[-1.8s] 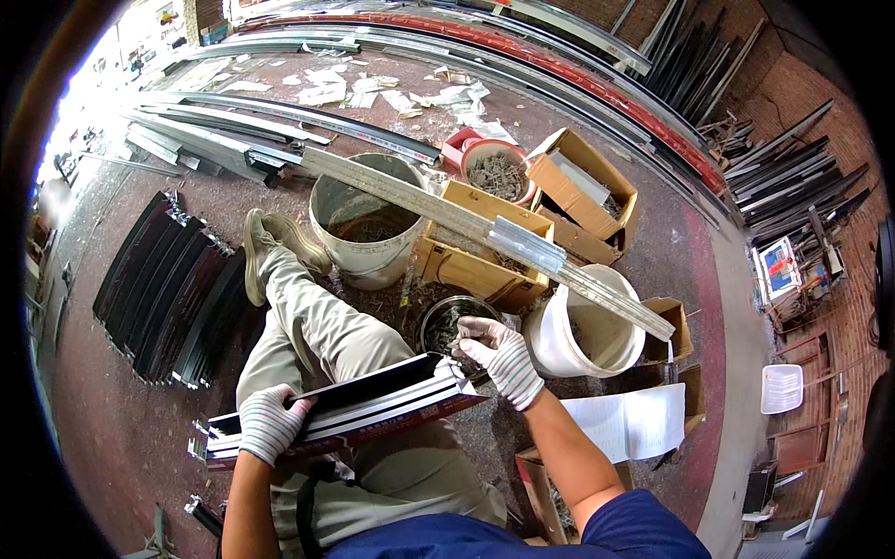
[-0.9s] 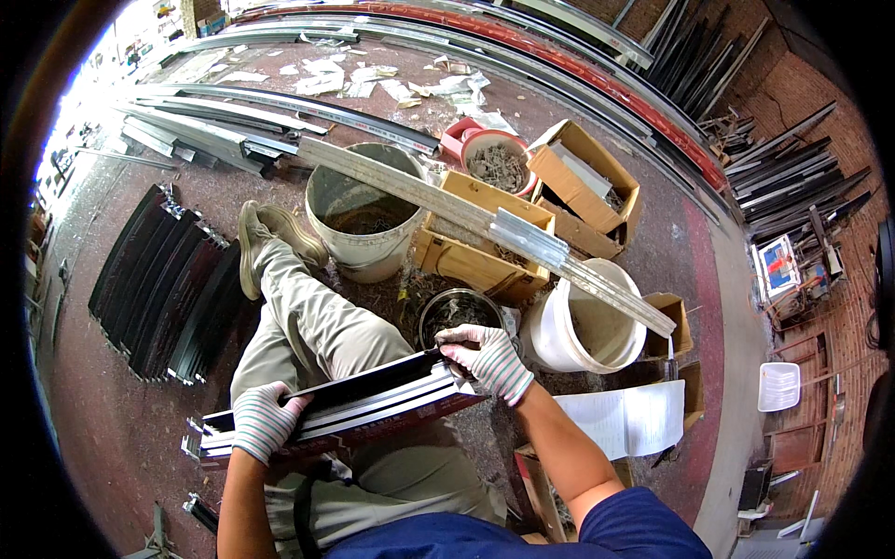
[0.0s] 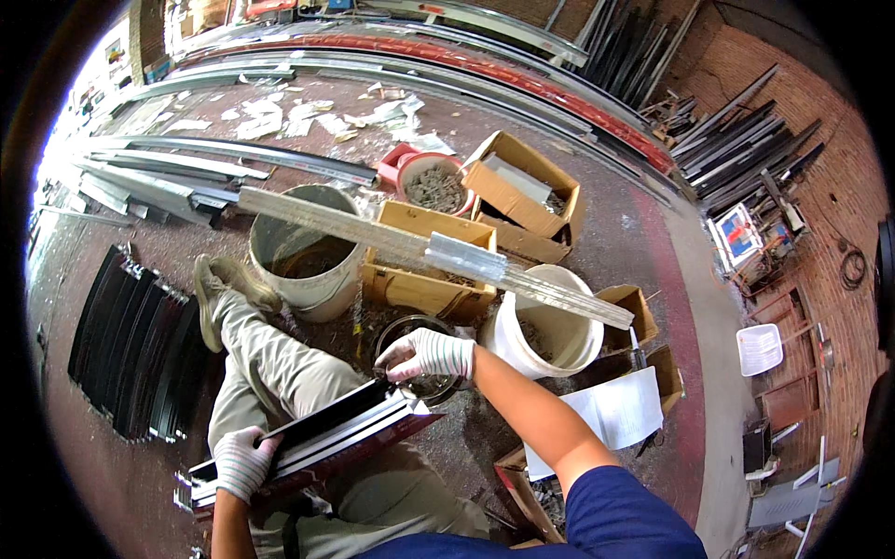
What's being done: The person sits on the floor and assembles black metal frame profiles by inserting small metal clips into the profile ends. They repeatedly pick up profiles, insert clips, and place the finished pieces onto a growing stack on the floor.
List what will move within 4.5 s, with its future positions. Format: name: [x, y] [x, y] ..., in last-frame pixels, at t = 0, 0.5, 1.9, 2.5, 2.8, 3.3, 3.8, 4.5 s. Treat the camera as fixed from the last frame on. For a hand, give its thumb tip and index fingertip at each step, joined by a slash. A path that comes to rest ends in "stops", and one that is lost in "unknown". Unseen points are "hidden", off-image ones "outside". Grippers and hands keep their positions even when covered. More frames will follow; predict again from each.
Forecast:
black metal frame profile with red film: [310, 442] [307, 444] [311, 458] stops
left hand: [278, 437]/[264, 444] [277, 440]/[262, 447] [282, 463]/[266, 455] stops
right hand: [392, 380]/[379, 367] [500, 285]/[515, 254] [462, 374]/[452, 380] [455, 388]/[453, 380] [462, 379]/[456, 376] [467, 370]/[453, 374] [458, 383]/[451, 379] [479, 375]/[457, 360]

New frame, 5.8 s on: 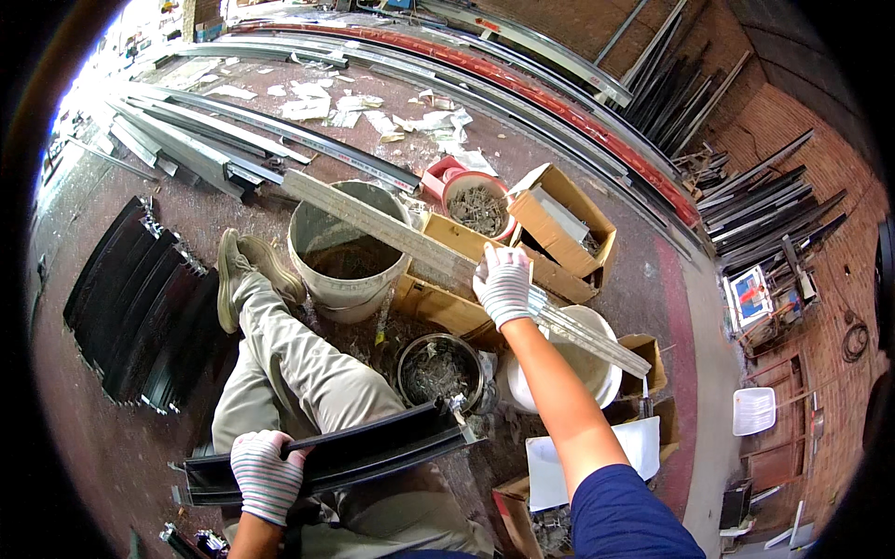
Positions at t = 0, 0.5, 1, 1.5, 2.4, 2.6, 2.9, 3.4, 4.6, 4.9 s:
silver corner bracket: [454, 405] [453, 402] [455, 408] [453, 406] [448, 403] [448, 402] [448, 401] [423, 398] [413, 397] [415, 396]
silver corner bracket: [482, 270] [518, 326] [479, 428] [471, 431] [465, 430] [465, 430] [461, 431] [435, 423] [423, 420] [425, 420]
left hand: [309, 450]/[288, 450] [302, 449]/[286, 450] [298, 454]/[285, 453] [294, 455]/[282, 452] [297, 450]/[282, 449] [298, 449]/[283, 448] [297, 448]/[282, 449] [282, 447]/[265, 447] stops
right hand: [479, 274]/[489, 246] [534, 326]/[532, 309] [497, 427]/[488, 396] [484, 427]/[479, 398] [479, 422]/[487, 390] [479, 420]/[484, 391] [467, 429]/[473, 396] [464, 397]/[468, 391] [470, 426]/[464, 422] [468, 431]/[462, 427]

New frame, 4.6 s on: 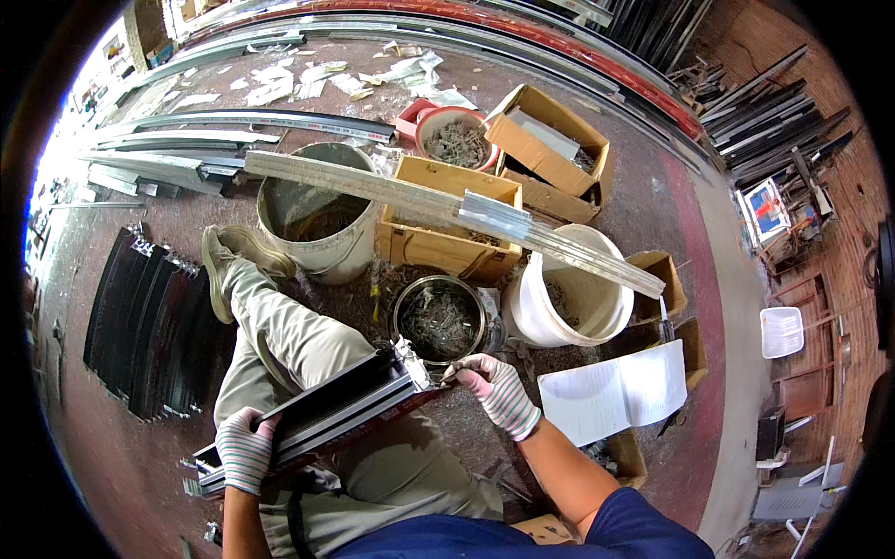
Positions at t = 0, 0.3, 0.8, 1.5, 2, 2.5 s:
black metal frame profile with red film: [315, 418] [318, 419] [315, 421] [290, 431] [194, 542] outside
left hand: [273, 419]/[260, 424] [274, 420]/[259, 424] [274, 420]/[262, 425] [278, 407]/[270, 410] [186, 558]/outside outside
right hand: [458, 372]/[455, 369] [457, 379]/[451, 374] [450, 389]/[445, 380] [449, 385]/[448, 363] [413, 325]/[405, 297] [420, 305]/[411, 277]

